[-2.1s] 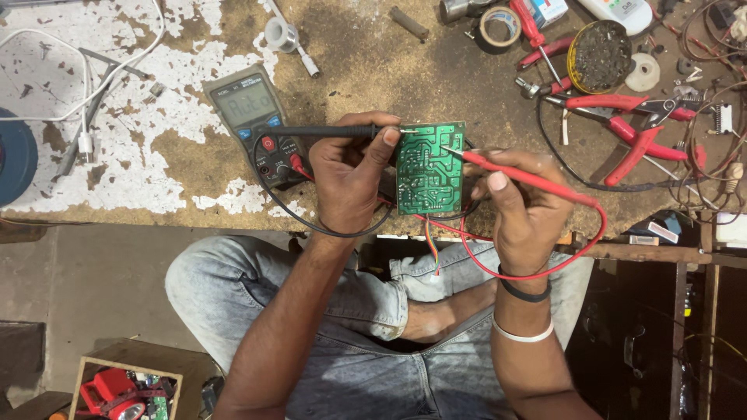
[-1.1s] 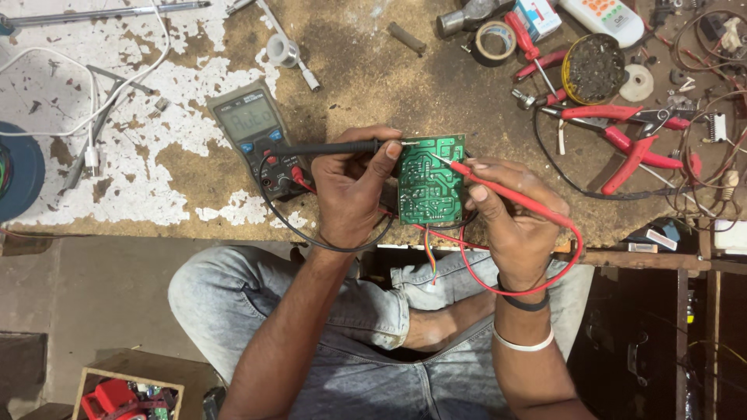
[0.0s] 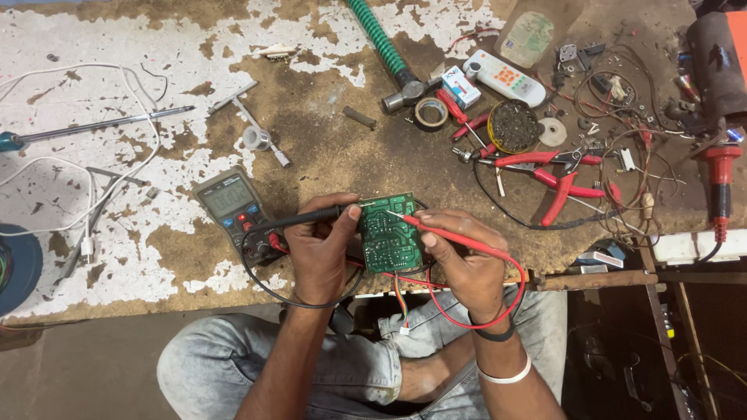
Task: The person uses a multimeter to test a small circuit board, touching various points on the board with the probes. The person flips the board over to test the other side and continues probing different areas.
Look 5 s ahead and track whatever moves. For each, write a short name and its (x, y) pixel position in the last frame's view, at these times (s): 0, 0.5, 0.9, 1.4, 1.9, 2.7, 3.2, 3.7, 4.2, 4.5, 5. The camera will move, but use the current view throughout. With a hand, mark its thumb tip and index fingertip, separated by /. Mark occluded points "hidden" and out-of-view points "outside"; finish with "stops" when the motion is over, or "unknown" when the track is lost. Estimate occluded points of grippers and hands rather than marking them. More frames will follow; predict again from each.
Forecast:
green circuit board: (390, 233) (390, 233) (388, 228) (386, 228) (385, 228) (385, 226) (388, 225) (392, 224) (391, 226) (394, 227) (424, 206)
red multimeter probe: (452, 236) (450, 240) (463, 230) (458, 235) (447, 235) (454, 235) (449, 235) (455, 234) (455, 235) (458, 236) (488, 226)
left hand: (355, 211)/(351, 199) (355, 210)/(351, 200) (356, 208)/(352, 196) (354, 208)/(350, 197) (356, 209)/(350, 197) (356, 208)/(350, 196) (352, 211)/(349, 196) (357, 210)/(353, 195) (355, 212)/(354, 198) (357, 211)/(356, 197) (368, 218)/(366, 202)
right hand: (423, 237)/(425, 220) (424, 239)/(424, 222) (439, 226)/(442, 213) (434, 230)/(437, 220) (422, 234)/(425, 223) (432, 229)/(436, 217) (412, 226)/(415, 214) (418, 224)/(420, 214) (419, 225)/(420, 216) (420, 227)/(423, 217) (454, 216)/(456, 206)

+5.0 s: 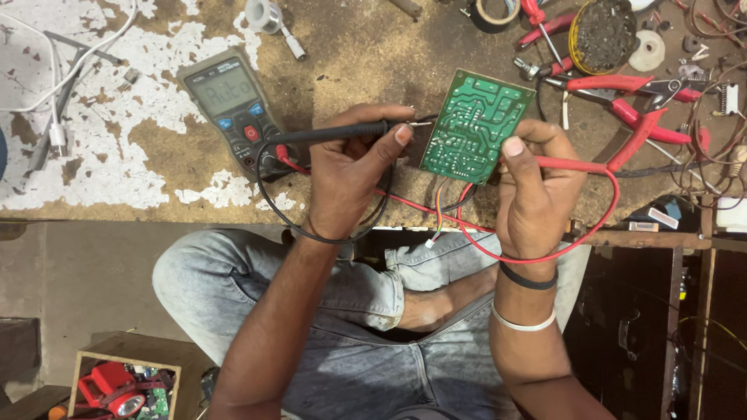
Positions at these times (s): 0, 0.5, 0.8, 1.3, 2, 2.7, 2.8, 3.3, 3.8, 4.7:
green circuit board: (476, 126) (481, 128) (477, 129) (471, 134) (460, 125) (439, 115) (438, 102) (416, 83) (429, 113) (443, 136)
black multimeter probe: (348, 131) (369, 143) (369, 143) (360, 151) (348, 150) (357, 159) (367, 170) (358, 161) (351, 153) (374, 180)
red multimeter probe: (554, 162) (561, 163) (558, 163) (546, 182) (527, 188) (534, 191) (527, 189) (571, 192) (623, 179) (589, 180)
left hand: (406, 135)/(405, 112) (430, 155)/(433, 124) (433, 159)/(432, 126) (424, 154)/(422, 130) (409, 139)/(408, 117) (412, 140)/(415, 118) (416, 138)/(412, 108) (406, 121)/(372, 76) (403, 131)/(391, 65) (421, 152)/(414, 92)
right hand: (513, 144)/(518, 131) (514, 145)/(519, 131) (508, 142)/(517, 128) (505, 145)/(505, 139) (490, 158)/(501, 125) (478, 161)/(473, 127) (466, 157)/(449, 139) (466, 182)/(430, 161) (634, 170)/(482, 144) (487, 152)/(478, 132)

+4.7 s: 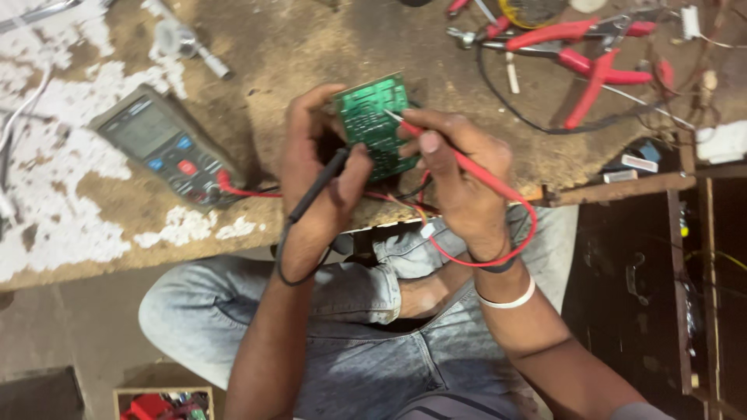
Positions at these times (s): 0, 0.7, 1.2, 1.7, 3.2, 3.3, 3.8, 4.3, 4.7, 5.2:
green circuit board: (379, 126) (382, 132) (384, 128) (388, 134) (382, 129) (383, 128) (382, 130) (365, 125) (358, 120) (362, 117)
black multimeter probe: (320, 184) (324, 186) (313, 186) (319, 187) (318, 186) (318, 186) (316, 187) (295, 186) (290, 192) (301, 187)
red multimeter probe: (465, 162) (462, 169) (470, 142) (433, 59) stops
small red-handled screwdriver: outside outside outside outside (482, 35) (450, 56) (412, 100) (408, 100) (415, 98) (409, 97)
left hand: (363, 147)/(339, 87) (364, 149)/(348, 97) (357, 145)/(338, 86) (362, 151)/(350, 89) (362, 146)/(338, 74) (361, 145)/(338, 76) (359, 145)/(339, 75) (332, 129)/(319, 65) (328, 133)/(314, 69) (336, 122)/(318, 65)
right hand: (425, 135)/(414, 115) (413, 141)/(410, 134) (430, 110)/(451, 103) (447, 47)/outside (486, 36)/(477, 7) (446, 61)/(436, 34) (414, 108)/(399, 86) (423, 106)/(400, 87) (424, 103)/(409, 83) (419, 100)/(405, 77)

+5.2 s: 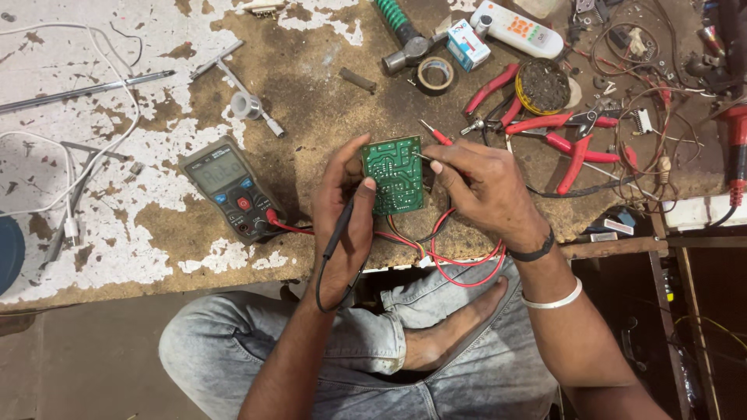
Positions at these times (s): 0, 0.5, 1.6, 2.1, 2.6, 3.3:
green circuit board: (393, 175) (389, 186) (388, 194) (386, 193) (386, 193) (391, 209)
black multimeter probe: (340, 226) (355, 229) (354, 229) (350, 230) (348, 224) (354, 219)
small red-handled screwdriver: (432, 161) (430, 173) (425, 171) (425, 170) (422, 172) (432, 199)
left hand: (373, 177)/(365, 137) (391, 180)/(366, 138) (399, 186)/(384, 157) (398, 185)/(387, 158) (396, 183)/(386, 154) (405, 196)/(390, 163)
right hand: (437, 165)/(427, 149) (437, 175)/(424, 162) (431, 178)/(420, 161) (432, 177)/(418, 160) (428, 178)/(418, 162) (434, 202)/(428, 185)

